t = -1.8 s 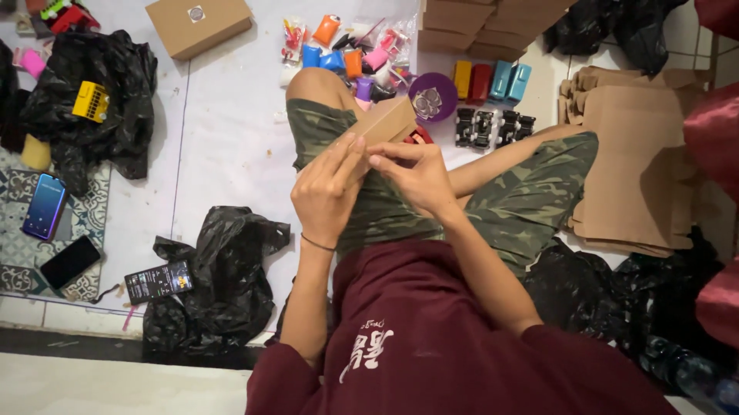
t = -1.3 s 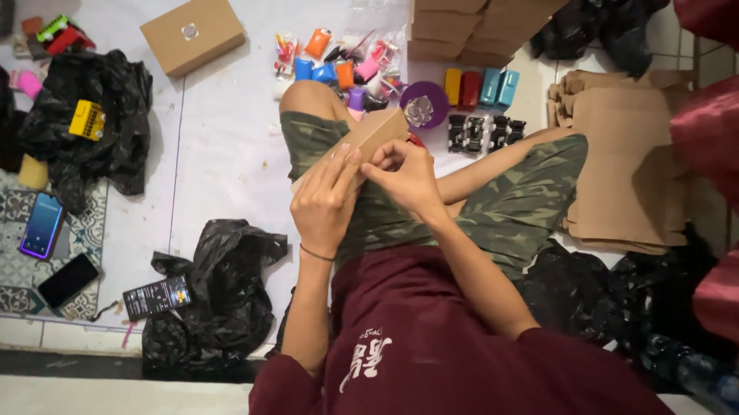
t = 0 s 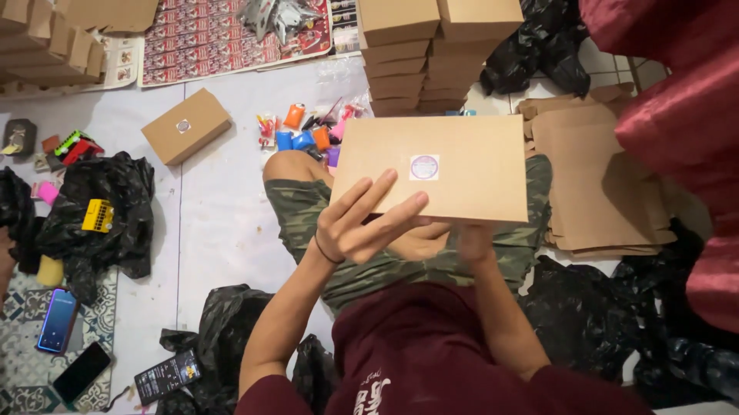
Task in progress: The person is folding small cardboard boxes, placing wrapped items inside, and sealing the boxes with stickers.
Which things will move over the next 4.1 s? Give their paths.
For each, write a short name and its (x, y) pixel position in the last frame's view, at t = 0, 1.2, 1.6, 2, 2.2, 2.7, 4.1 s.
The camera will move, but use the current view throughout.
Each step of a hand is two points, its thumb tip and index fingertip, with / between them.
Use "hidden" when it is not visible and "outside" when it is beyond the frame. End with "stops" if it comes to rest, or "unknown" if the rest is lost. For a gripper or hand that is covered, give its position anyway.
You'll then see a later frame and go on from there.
closed cardboard box with sticker: (430, 168) (413, 176) (349, 152) (215, 192) (213, 172) (387, 9) (547, 58)
left hand: (426, 210)/(427, 206) (384, 182)/(370, 159) (263, 172)/(269, 162) (193, 214)/(178, 204) (187, 194)/(177, 185) outside (354, 40)/(361, 46)
right hand: (460, 209)/(473, 195) (459, 209)/(447, 183) (376, 202)/(382, 169) (309, 217)/(309, 195) (343, 195)/(342, 180) (419, 39)/outside (566, 84)/(550, 79)

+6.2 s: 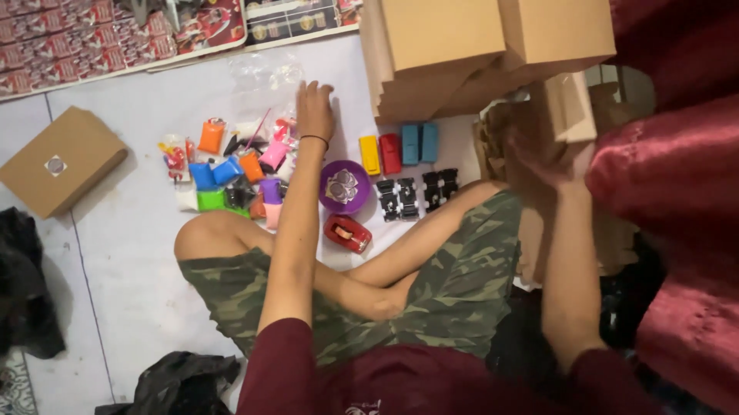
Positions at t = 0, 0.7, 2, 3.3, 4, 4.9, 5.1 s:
closed cardboard box with sticker: (566, 110) (492, 202) (294, 92) (282, 98) stops
foldable cardboard box blank with sticker: (589, 207) (589, 207) (589, 207) (589, 207) (589, 207) (521, 174) (530, 176)
clear plastic bag: (266, 76) (266, 76) (233, 98) (118, 121) (105, 112) stops
left hand: (332, 98)/(328, 84) (294, 166)/(292, 133) (213, 124)/(190, 103) (93, 139)/(53, 148) (502, 238)/(517, 219) (522, 247)/(526, 240) (573, 243)/(583, 233)
right hand: (590, 123)/(541, 114) (541, 212)/(532, 215) (330, 123)/(329, 85) (457, 252)/(452, 237) (500, 256)/(507, 249) (504, 261)/(519, 249) (490, 253)/(510, 246)

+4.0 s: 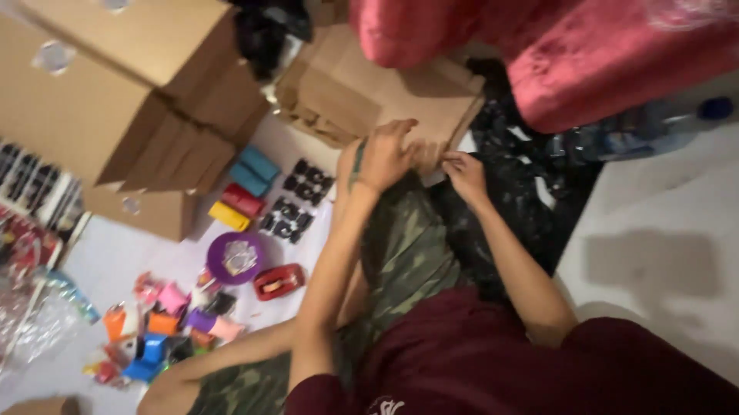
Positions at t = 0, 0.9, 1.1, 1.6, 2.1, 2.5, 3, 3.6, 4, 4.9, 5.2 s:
foldable cardboard box blank with sticker: (375, 98) (399, 89) (400, 85) (381, 68) (368, 190) (192, 397) outside outside (202, 250) (203, 227) (212, 291)
left hand: (415, 150)/(413, 126) (449, 145)/(448, 136) (462, 109)/(463, 94) (370, 94)/(380, 78) (269, 216)/(259, 185) outside outside outside outside (208, 366)/(171, 373) (164, 376)/(108, 395)
right hand: (446, 166)/(446, 156) (447, 167)/(452, 148) (433, 170)/(443, 152) (457, 157)/(484, 122) (510, 151)/(479, 132) (312, 316)/(294, 283) (172, 391)/(115, 384) (179, 372)/(194, 353) (260, 175)/(252, 177) (275, 180)/(270, 179) (243, 241)/(241, 241)

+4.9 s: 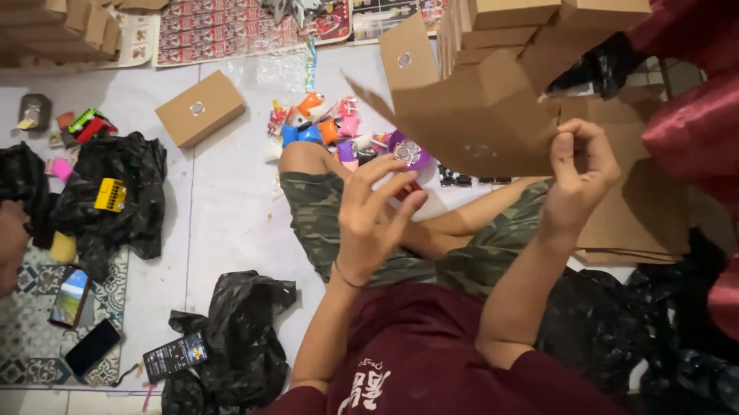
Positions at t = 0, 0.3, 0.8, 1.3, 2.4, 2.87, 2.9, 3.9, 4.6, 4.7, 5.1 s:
foldable cardboard box blank with sticker: (473, 124) (454, 161) (438, 186) (416, 173) (411, 184) (404, 185) (403, 185) (399, 190) (401, 189) (401, 190) (402, 177)
left hand: (420, 195)/(414, 174) (428, 168)/(416, 143) (413, 155)/(385, 128) (335, 149)/(342, 158) (329, 158)/(305, 133) (363, 165)/(353, 153) (361, 165)/(354, 153) (393, 174)/(387, 170) (379, 178)/(365, 165) (376, 178)/(359, 163) (376, 177)/(295, 132)
right hand: (560, 137)/(560, 133) (519, 148)/(522, 146) (491, 158)/(495, 156) (528, 139)/(541, 123) (509, 134)/(491, 134) (487, 134)/(488, 134) (486, 135)/(485, 135) (408, 172)/(413, 165) (447, 158)/(457, 160) (449, 160)/(460, 160) (470, 161)/(483, 150)

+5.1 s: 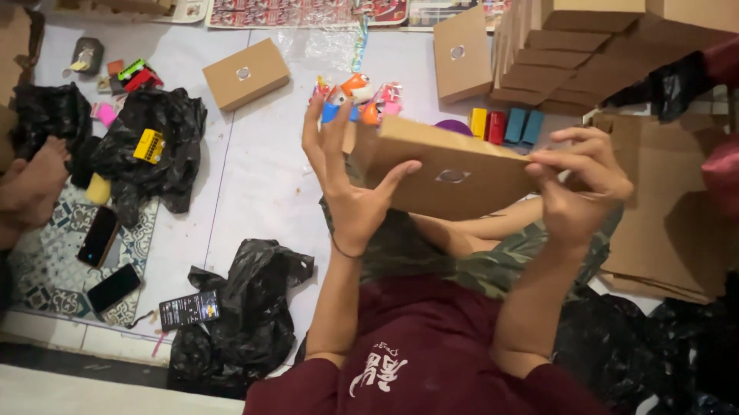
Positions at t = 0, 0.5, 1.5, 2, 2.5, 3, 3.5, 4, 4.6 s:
foldable cardboard box blank with sticker: (450, 171) (470, 173) (434, 151) (428, 155) (430, 155) (445, 163) (391, 118) (410, 110) (487, 96)
left hand: (424, 166)/(357, 108) (408, 157)/(403, 136) (350, 147)/(361, 162) (343, 145)/(366, 149) (348, 141)/(364, 135) (364, 150)/(378, 149) (305, 134)/(328, 131) (324, 127)/(335, 113) (427, 143)/(397, 125)
right hand: (520, 165)/(537, 155) (546, 154)/(562, 148) (543, 148)/(576, 119) (511, 141)/(521, 137) (518, 138)/(522, 143) (536, 135)/(536, 139) (517, 141)/(524, 137) (506, 144)/(508, 146) (555, 135)/(546, 133)

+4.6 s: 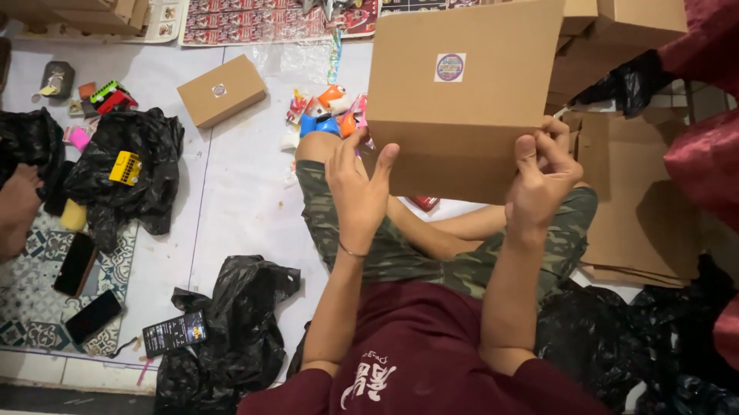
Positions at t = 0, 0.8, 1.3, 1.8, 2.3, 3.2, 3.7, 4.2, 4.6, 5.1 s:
foldable cardboard box blank with sticker: (456, 98) (393, 142) (375, 132) (400, 130) (403, 126) (431, 128) (421, 137) (412, 176) (411, 186) (411, 177)
left hand: (401, 146)/(372, 130) (388, 150)/(384, 145) (407, 155)/(317, 133) (429, 172)/(341, 97) (439, 168)/(347, 94) (418, 171)/(394, 141) (414, 171)/(363, 130) (399, 170)/(392, 166) (392, 169)/(389, 168) (394, 162)/(391, 154)
right hand: (522, 132)/(514, 131) (406, 173)/(415, 140) (441, 156)/(446, 138) (452, 158)/(450, 143) (452, 153)/(446, 140) (485, 138)/(473, 109) (463, 148)/(484, 106) (415, 203)/(434, 124) (407, 196)/(406, 169) (419, 171)/(450, 129)

